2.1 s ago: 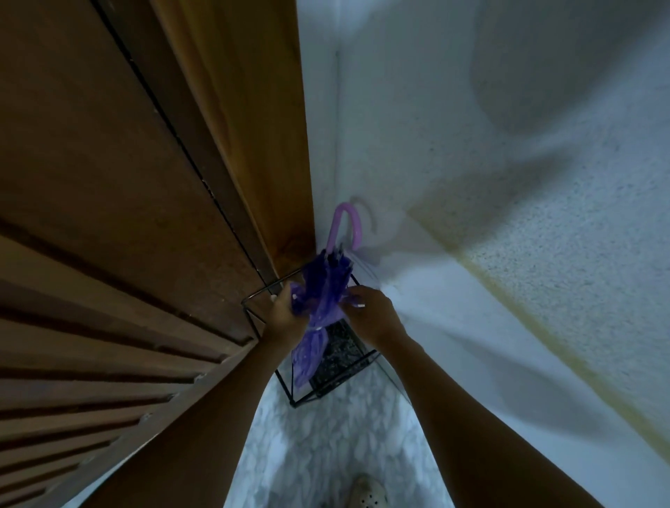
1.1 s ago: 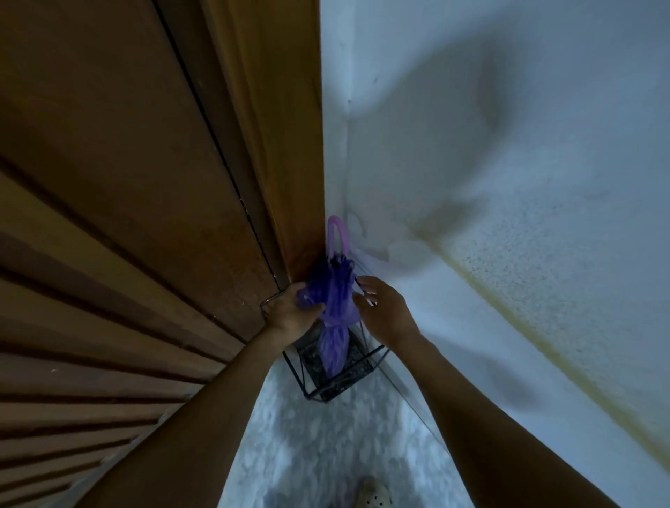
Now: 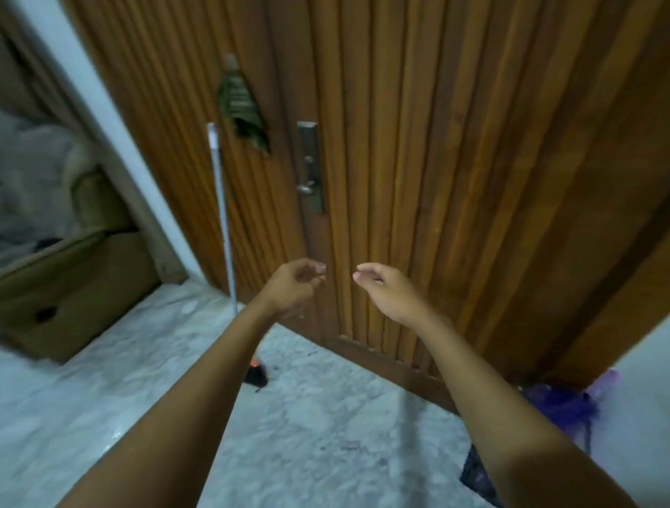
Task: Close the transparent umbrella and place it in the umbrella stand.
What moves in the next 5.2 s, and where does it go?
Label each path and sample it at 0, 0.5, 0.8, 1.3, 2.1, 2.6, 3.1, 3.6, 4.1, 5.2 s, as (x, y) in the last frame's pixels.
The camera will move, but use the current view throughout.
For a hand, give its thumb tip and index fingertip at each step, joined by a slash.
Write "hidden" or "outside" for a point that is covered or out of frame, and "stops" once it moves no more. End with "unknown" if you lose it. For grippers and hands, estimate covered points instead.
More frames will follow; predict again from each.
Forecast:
left hand: (323, 279)/(323, 278) outside unknown
right hand: (354, 272)/(353, 269) outside unknown

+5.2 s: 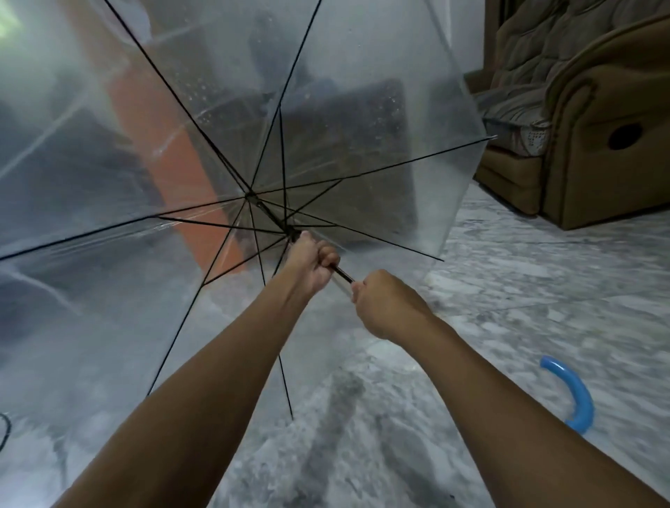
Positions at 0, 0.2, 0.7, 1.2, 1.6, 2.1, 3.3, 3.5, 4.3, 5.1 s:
transparent umbrella with blue handle: (267, 212) (265, 215) (267, 214) (273, 214) (274, 209) (352, 200) (356, 187) (349, 189) (361, 180) (341, 187)
left hand: (305, 233)/(313, 233) (301, 238)/(314, 227) (304, 233)/(311, 241) (311, 244)/(319, 235) (319, 238)/(327, 248) (379, 260)/(388, 267) (376, 228)/(390, 240) (377, 232)/(388, 242) (377, 231)/(389, 248) (368, 225)/(379, 236)
right hand: (355, 279)/(361, 297) (348, 294)/(350, 314) (372, 302)/(386, 329) (353, 313)/(354, 324) (377, 309)/(388, 330) (385, 301)/(378, 316) (377, 262)/(393, 283) (381, 266)/(391, 284) (391, 264)/(391, 284) (389, 259)/(388, 271)

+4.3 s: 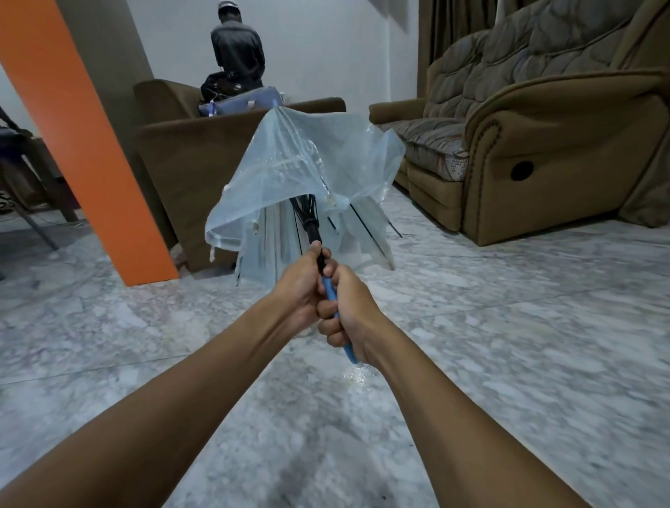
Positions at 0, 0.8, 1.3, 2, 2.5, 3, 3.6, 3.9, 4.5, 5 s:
transparent umbrella with blue handle: (303, 192) (283, 197) (289, 188) (370, 198) (434, 232) (448, 241) (487, 248) (451, 236) (445, 256) (446, 227)
left hand: (318, 242)/(328, 259) (309, 236)/(319, 247) (316, 237)/(326, 249) (352, 270)/(353, 289) (363, 291)/(376, 303) (385, 315)/(389, 319) (380, 311)/(373, 334) (381, 297)/(372, 311) (383, 298)/(373, 307) (373, 278)/(382, 297)
right hand: (329, 274)/(329, 294) (328, 269)/(326, 281) (330, 266)/(330, 277) (351, 234)/(344, 261) (392, 265)/(387, 277) (403, 277)/(403, 293) (429, 269)/(418, 281) (406, 266)/(384, 282) (393, 282)/(374, 296) (382, 268)/(367, 285)

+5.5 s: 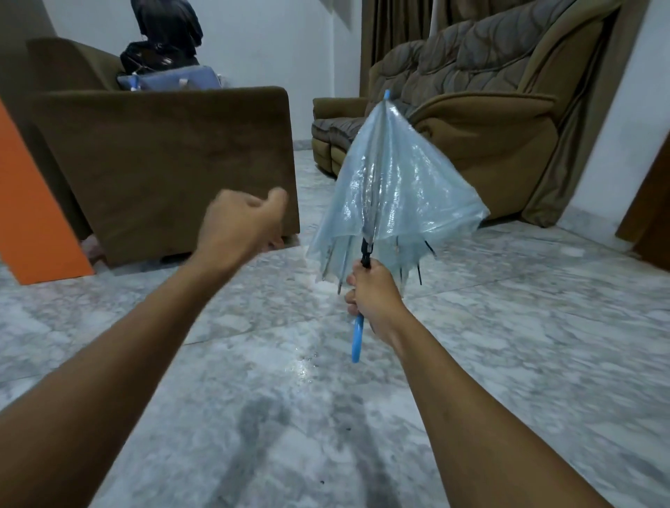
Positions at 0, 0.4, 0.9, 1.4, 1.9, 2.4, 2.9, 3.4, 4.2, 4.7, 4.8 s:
transparent umbrella with blue handle: (382, 199) (308, 167) (296, 86) outside hidden hidden hidden hidden hidden hidden hidden
left hand: (280, 191)/(280, 233) (327, 156)/(310, 181) (306, 98)/(291, 108) outside unknown
right hand: (358, 261)/(351, 271) (315, 263)/(308, 272) (355, 207)/(367, 238) unknown

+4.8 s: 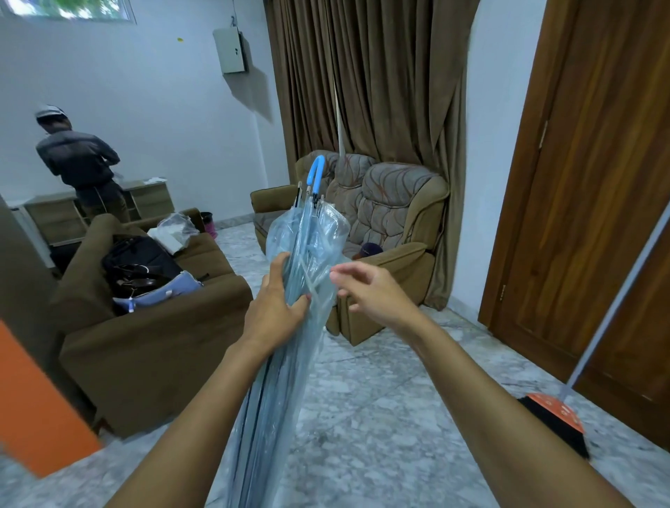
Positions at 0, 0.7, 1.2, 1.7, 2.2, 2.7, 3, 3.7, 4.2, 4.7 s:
transparent umbrella with blue handle: (288, 330) (291, 334) (300, 338) (311, 334) (318, 322) (311, 320) (313, 324) (304, 328) (315, 322) (328, 326)
left hand: (311, 293)/(292, 251) (295, 285)/(268, 253) (283, 281)/(258, 256) (305, 271)/(282, 254) (339, 288)/(312, 256) (308, 278)/(291, 252) (311, 275)/(300, 255) (316, 289)/(298, 258) (323, 282)/(312, 262) (294, 247)/(286, 239)
right hand: (330, 272)/(328, 271) (341, 276)/(331, 280) (342, 277)/(337, 277) (320, 267)/(315, 272) (333, 261)/(328, 256) (339, 258)/(333, 259) (336, 261)/(328, 267) (317, 257)/(310, 259) (328, 255)/(329, 264) (316, 260)/(318, 266)

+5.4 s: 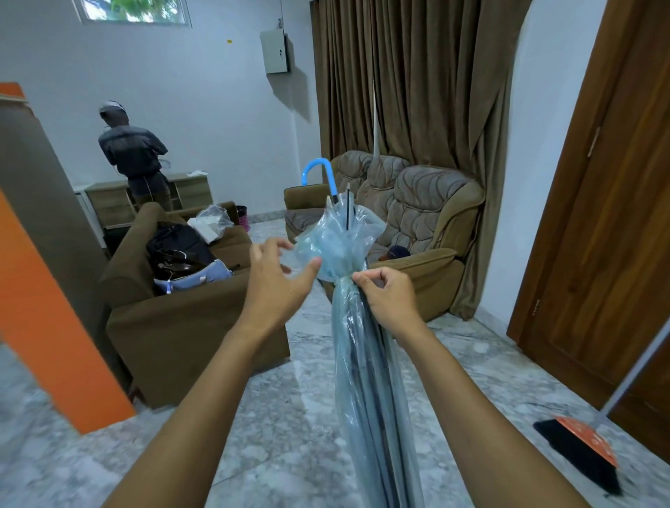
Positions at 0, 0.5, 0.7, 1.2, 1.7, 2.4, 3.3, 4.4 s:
transparent umbrella with blue handle: (359, 337) (326, 326) (327, 323) (332, 321) (334, 306) (338, 309) (331, 308) (330, 303)
left hand: (319, 257)/(299, 247) (353, 305)/(343, 280) (345, 296)/(342, 271) (347, 296)/(342, 271) (353, 290)/(343, 252) (351, 286)/(339, 257) (361, 283)/(349, 253) (361, 290)/(344, 238)
right hand: (355, 273)/(356, 276) (341, 265)/(340, 275) (345, 264)/(342, 271) (345, 265)/(346, 271) (345, 257)/(355, 264) (357, 265)/(358, 274) (345, 256)/(350, 259) (347, 249)/(350, 252)

